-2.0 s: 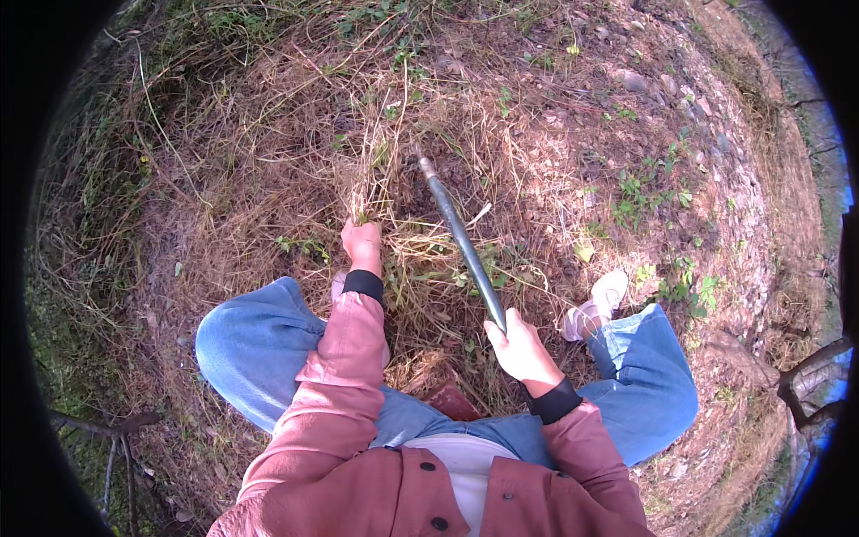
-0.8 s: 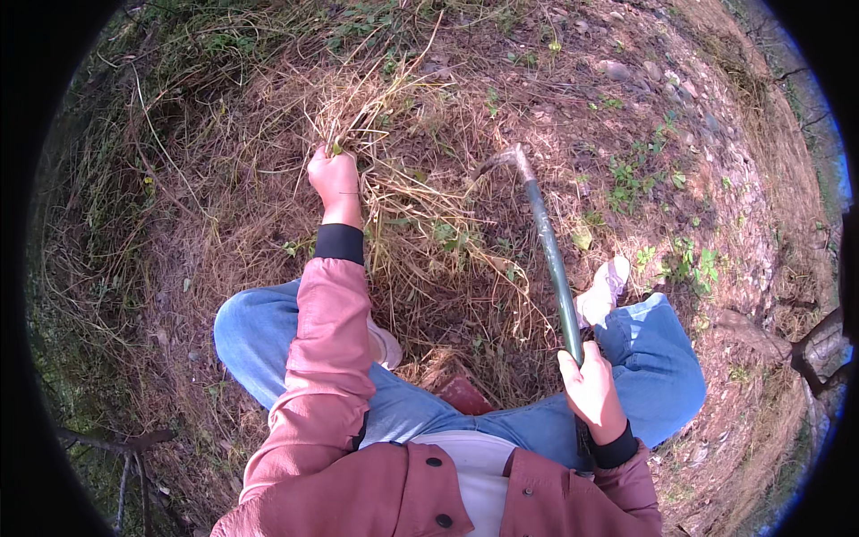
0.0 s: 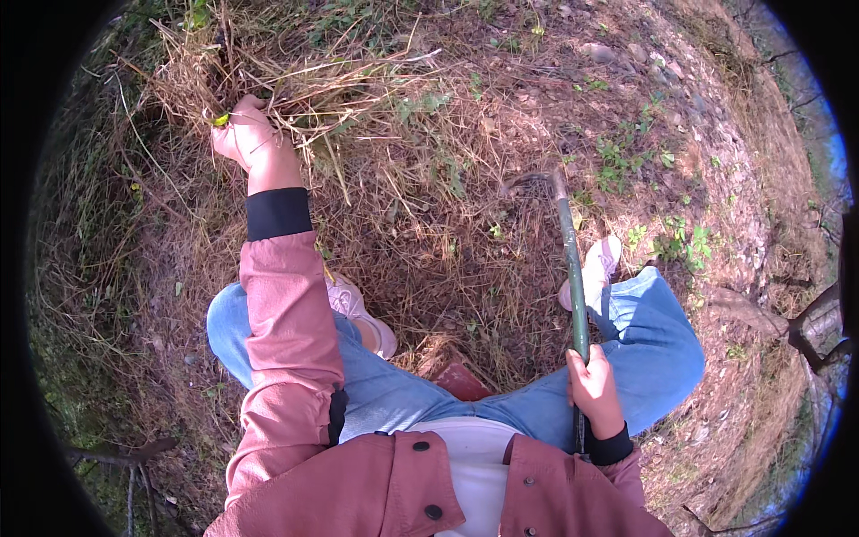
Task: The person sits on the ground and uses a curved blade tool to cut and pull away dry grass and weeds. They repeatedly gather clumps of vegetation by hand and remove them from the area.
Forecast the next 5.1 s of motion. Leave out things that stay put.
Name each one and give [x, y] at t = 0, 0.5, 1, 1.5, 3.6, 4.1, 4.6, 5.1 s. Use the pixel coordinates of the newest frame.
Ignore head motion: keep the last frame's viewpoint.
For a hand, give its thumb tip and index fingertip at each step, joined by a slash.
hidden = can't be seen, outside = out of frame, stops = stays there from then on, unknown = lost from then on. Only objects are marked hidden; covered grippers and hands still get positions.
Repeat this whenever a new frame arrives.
green-handled sickle: [574, 275] [489, 321] [498, 216] [444, 103] [440, 165] [424, 191] [485, 187] [473, 269]
bundle of dry grass and weeds: [248, 97] [207, 79] [178, 146] [141, 166] [220, 152] hidden hidden hidden
left hand: [257, 98]/[240, 103] [175, 97]/[190, 95] [172, 152]/[163, 168] [165, 187]/[153, 191] [225, 169]/[237, 145] [274, 116]/[268, 99] [467, 176]/[442, 173] [419, 193]/[414, 182]
right hand: [569, 354]/[577, 362] [505, 381]/[514, 393] [507, 341]/[517, 337] [439, 150]/[452, 151] [407, 156]/[416, 162] [420, 193]/[429, 206] [486, 223]/[486, 240] [460, 319]/[449, 321]

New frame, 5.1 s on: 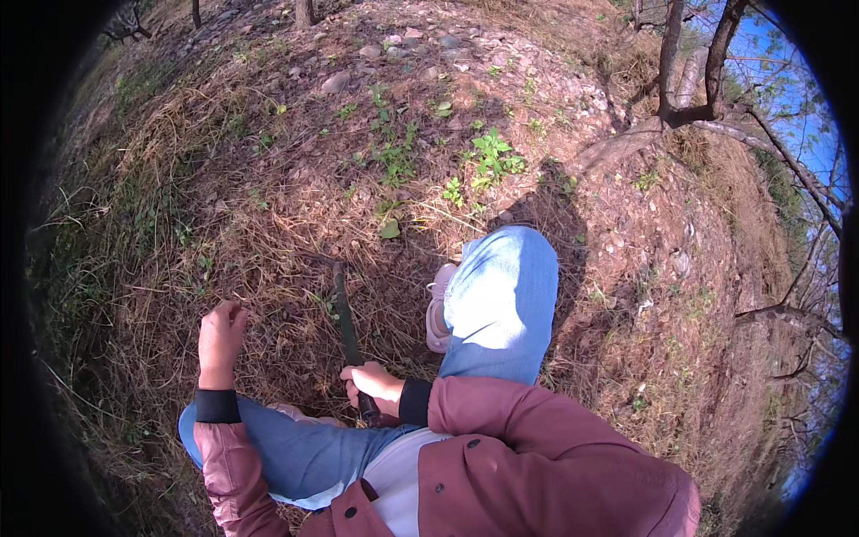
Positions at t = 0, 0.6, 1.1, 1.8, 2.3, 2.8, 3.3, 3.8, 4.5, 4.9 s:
green-handled sickle: [348, 329] [367, 269] [410, 327] [401, 303] stops
long thin weed stem: [454, 217] [454, 217] [454, 217] [454, 217] [455, 223] [456, 219] [458, 212] [457, 207] [437, 144] [422, 115]
left hand: [244, 315]/[238, 311] [371, 320]/[367, 322] [387, 298]/[358, 277] [375, 194]/[366, 156] [382, 202]/[377, 166] [407, 215]/[401, 189] [406, 210]/[398, 186] [397, 203]/[388, 180] stops
right hand: [343, 374]/[340, 382] [369, 347]/[371, 355] [404, 374]/[406, 381] [481, 189]/[487, 185] [467, 236]/[468, 243] [471, 232]/[475, 235] [469, 227]/[472, 229] [469, 223]/[469, 226] [446, 160]/[445, 162] [435, 125]/[422, 134]

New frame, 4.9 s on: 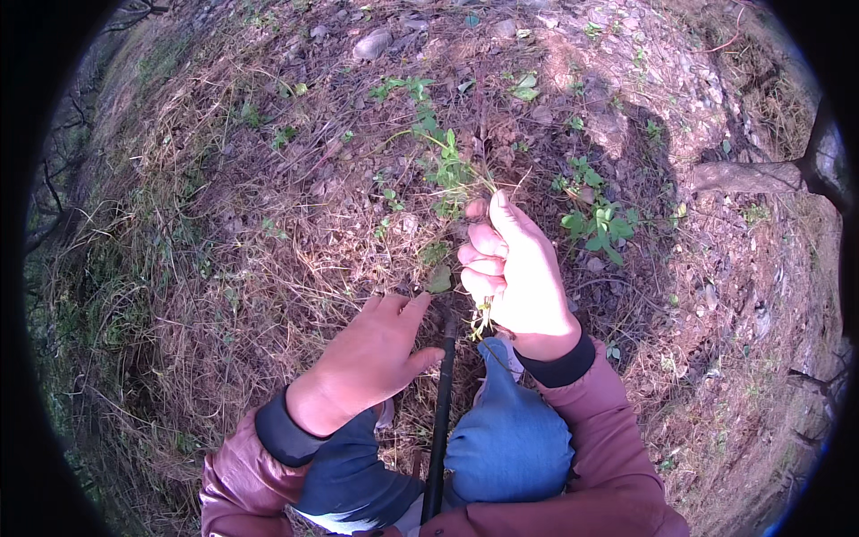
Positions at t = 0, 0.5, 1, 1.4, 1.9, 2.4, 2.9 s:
long thin weed stem: [486, 185] [516, 191] [548, 223] [533, 204] [332, 205] [359, 208] [372, 206]
leafy green weed: [599, 222] [599, 222] [599, 222] [599, 222] [599, 222] [564, 213] [560, 220]
left hand: [436, 355]/[423, 294] [420, 347]/[405, 287] [428, 334]/[410, 283] [434, 307]/[411, 266] [375, 239]/[387, 245] [390, 253]/[392, 252] [401, 260]/[400, 259]
right hand: [511, 203]/[484, 222] [538, 216]/[531, 225] [540, 230]/[540, 236] [509, 223]/[508, 228] [431, 269]/[421, 234] [533, 218]/[528, 235] [536, 227]/[531, 233]

